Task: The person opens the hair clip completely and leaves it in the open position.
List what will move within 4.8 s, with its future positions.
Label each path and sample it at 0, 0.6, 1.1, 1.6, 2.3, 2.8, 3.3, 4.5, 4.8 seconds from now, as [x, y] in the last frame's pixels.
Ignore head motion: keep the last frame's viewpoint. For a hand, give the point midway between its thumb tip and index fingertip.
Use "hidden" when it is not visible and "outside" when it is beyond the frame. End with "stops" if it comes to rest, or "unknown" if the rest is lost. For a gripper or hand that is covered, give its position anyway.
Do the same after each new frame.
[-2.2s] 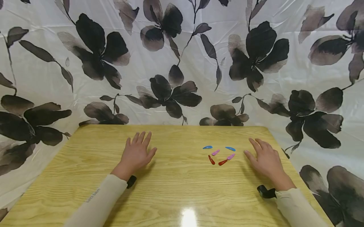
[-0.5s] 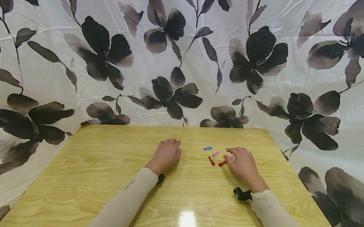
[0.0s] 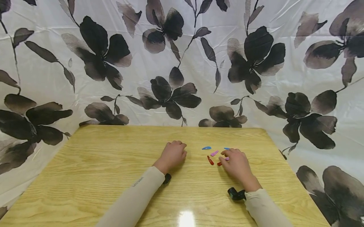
red hair clip: [210, 161] [210, 161] [210, 161] [210, 161] [210, 160] [209, 159] [208, 157] [201, 154] [198, 154]
left hand: [181, 148] [189, 150] [195, 151] [198, 155] [202, 157] [200, 157] [199, 156] [192, 154] [189, 154]
right hand: [215, 155] [210, 158] [207, 160] [206, 162] [206, 163] [206, 163] [206, 159] [199, 154] [196, 154]

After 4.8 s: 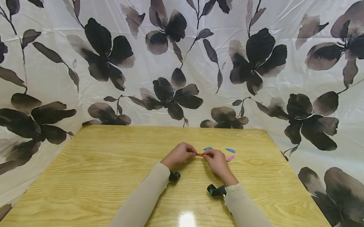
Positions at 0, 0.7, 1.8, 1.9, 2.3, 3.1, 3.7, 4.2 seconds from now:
red hair clip: [200, 154] [193, 156] [187, 159] [187, 160] [186, 161] [187, 163] [186, 165] [187, 167]
left hand: [190, 154] [184, 155] [178, 159] [178, 159] [178, 160] [178, 160] [178, 163] [177, 166]
right hand: [197, 154] [190, 155] [185, 159] [185, 159] [185, 160] [185, 160] [184, 163] [184, 165]

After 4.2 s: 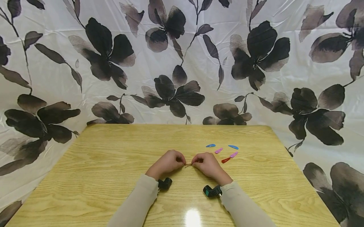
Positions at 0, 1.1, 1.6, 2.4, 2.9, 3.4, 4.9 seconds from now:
left hand: [180, 163] [179, 163] [184, 161] [195, 159] [201, 157] [206, 158] [217, 162]
right hand: [187, 163] [187, 163] [194, 159] [208, 154] [213, 153] [219, 154] [223, 158]

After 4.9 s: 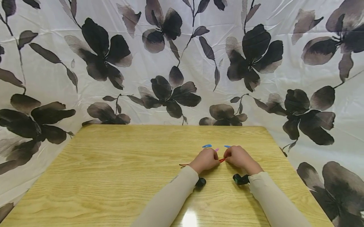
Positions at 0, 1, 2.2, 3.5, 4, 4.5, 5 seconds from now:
red hair clip: [222, 160] [222, 159] [217, 158] [202, 153] [196, 152] [190, 153] [186, 156]
left hand: [213, 162] [212, 161] [206, 157] [194, 153] [188, 152] [181, 153] [178, 154]
right hand: [219, 158] [220, 159] [214, 158] [199, 153] [193, 152] [187, 153] [184, 155]

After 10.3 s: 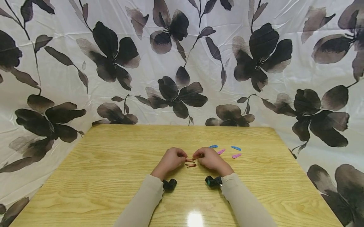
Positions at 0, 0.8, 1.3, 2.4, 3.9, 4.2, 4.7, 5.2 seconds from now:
left hand: [181, 157] [191, 155] [199, 153] [206, 152] [213, 153] [213, 153] [211, 153] [210, 152]
right hand: [190, 157] [200, 152] [207, 148] [215, 145] [218, 149] stops

